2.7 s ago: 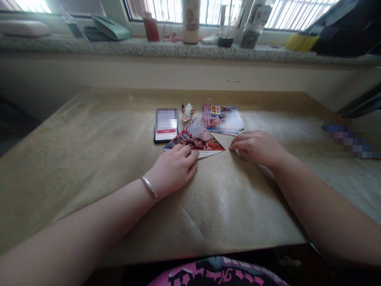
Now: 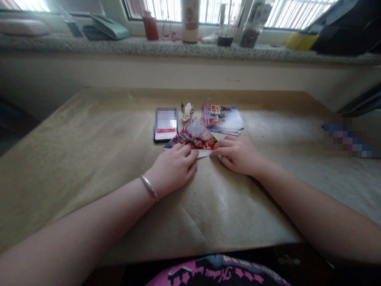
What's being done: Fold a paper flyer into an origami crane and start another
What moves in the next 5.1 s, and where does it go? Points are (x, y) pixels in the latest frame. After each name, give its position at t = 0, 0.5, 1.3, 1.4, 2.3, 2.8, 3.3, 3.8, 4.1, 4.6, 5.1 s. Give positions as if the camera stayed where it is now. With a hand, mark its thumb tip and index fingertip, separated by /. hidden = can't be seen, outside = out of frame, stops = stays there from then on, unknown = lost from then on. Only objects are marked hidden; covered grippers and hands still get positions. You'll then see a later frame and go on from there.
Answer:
left hand: (197, 165)/(198, 155) (196, 165)/(198, 155) (189, 167)/(199, 158) (192, 168)/(202, 157) (184, 167)/(196, 161) (180, 167)/(194, 164) (178, 165)/(193, 166) (174, 164)/(187, 169) (173, 165)/(184, 171) (171, 167)/(187, 168) (172, 163)/(183, 170)
right hand: (221, 156)/(211, 158) (217, 159)/(205, 159) (216, 159)/(204, 159) (216, 159)/(203, 159) (217, 158)/(204, 159) (217, 159)/(204, 159) (217, 159)/(204, 159) (217, 159)/(204, 160) (217, 159)/(204, 160) (211, 164)/(197, 161) (217, 157)/(206, 158)

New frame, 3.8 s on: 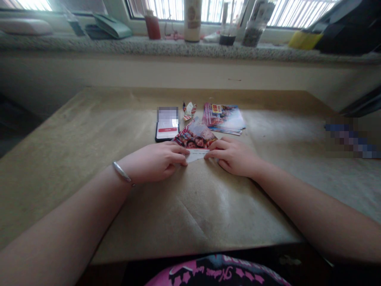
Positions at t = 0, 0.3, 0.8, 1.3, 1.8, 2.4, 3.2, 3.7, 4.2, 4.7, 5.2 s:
partly folded colorful paper flyer: (196, 141) (196, 142) (197, 141) (197, 142) (198, 142) (198, 141) (199, 141) (201, 140) (214, 148) (213, 147) (215, 150)
left hand: (175, 163)/(188, 168) (174, 163)/(185, 170) (173, 165)/(188, 167) (174, 162)/(184, 169) (173, 162)/(183, 169) (174, 161)/(184, 169) (174, 161)/(183, 169) (186, 162)/(192, 160) (191, 169)/(200, 164) (190, 158)/(195, 154) (187, 155)/(191, 148)
right hand: (219, 158)/(206, 159) (218, 158)/(205, 159) (212, 163)/(199, 160) (219, 156)/(208, 157) (235, 148)/(224, 152) (232, 145)/(229, 147) (229, 146)/(225, 145) (227, 148)/(229, 151) (226, 142)/(226, 131) (229, 139)/(224, 131) (231, 141)/(230, 136)

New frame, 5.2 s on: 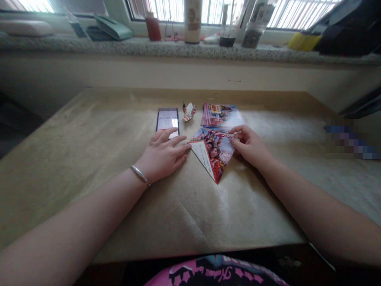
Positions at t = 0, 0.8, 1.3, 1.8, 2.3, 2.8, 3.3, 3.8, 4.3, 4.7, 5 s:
partly folded colorful paper flyer: (214, 151) (211, 143) (205, 138) (206, 142) (210, 144) (215, 145) (214, 146) (215, 146) (217, 147) (213, 147) (211, 147)
left hand: (187, 155)/(191, 149) (187, 155)/(196, 145) (190, 161)/(200, 151) (191, 160)/(197, 154) (193, 167)/(200, 154) (192, 169)/(204, 150) (191, 166)/(203, 153) (193, 163)/(202, 152) (192, 165)/(204, 157) stops
right hand: (231, 142)/(230, 136) (231, 138)/(222, 131) (222, 147)/(214, 136) (220, 155)/(220, 156) (221, 160)/(222, 164) (224, 146)/(228, 149) (222, 148)/(224, 150) (221, 146)/(225, 148) (226, 143)/(227, 140) (212, 155)/(212, 153) (208, 153)/(213, 153)

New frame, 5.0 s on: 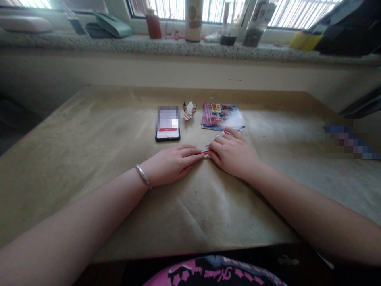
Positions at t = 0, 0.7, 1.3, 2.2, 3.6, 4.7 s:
left hand: (193, 165)/(206, 156) (192, 163)/(202, 158) (193, 163)/(200, 158) (192, 162)/(200, 156) (192, 162)/(201, 157) (184, 160)/(192, 160)

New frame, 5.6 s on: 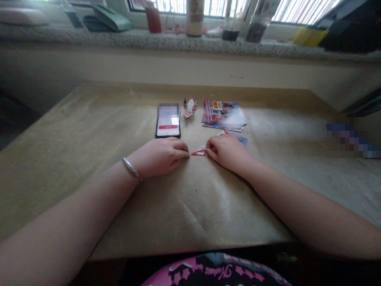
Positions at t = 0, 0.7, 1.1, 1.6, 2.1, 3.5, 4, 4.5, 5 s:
left hand: (180, 157)/(190, 158) (188, 159)/(199, 154) (189, 159)/(199, 154) (186, 159)/(197, 155) (183, 160)/(191, 161) (183, 159)/(194, 160) (180, 160)/(190, 162) (176, 162)/(187, 164) (176, 162)/(186, 164)
right hand: (207, 149)/(209, 151) (204, 149)/(205, 150) (206, 151)/(208, 150) (207, 155)/(208, 154) (205, 155)/(202, 154) (210, 158)/(198, 157) (215, 157)/(203, 158) (226, 156)/(210, 157) (233, 154)/(218, 156)

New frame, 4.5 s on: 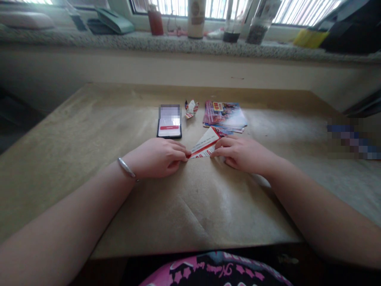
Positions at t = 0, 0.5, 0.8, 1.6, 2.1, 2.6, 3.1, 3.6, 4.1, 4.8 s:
partly folded colorful paper flyer: (209, 143) (211, 144) (211, 143) (212, 144) (213, 144) (211, 146) (210, 146) (203, 149) (205, 149) (204, 154)
left hand: (178, 162)/(188, 164) (178, 162)/(187, 165) (178, 162)/(187, 164) (176, 161)/(186, 165) (177, 161)/(185, 164) (175, 161)/(184, 165) (179, 160)/(186, 162) (191, 163)/(198, 157) (189, 164)/(199, 158) (192, 163)/(207, 158)
right hand: (227, 157)/(211, 157) (234, 155)/(219, 157) (236, 155)/(222, 157) (244, 152)/(233, 157) (242, 144)/(238, 149) (227, 156)/(222, 160) (227, 154)/(224, 149) (221, 151)/(212, 141) (227, 142)/(219, 136) (217, 158)/(208, 151)

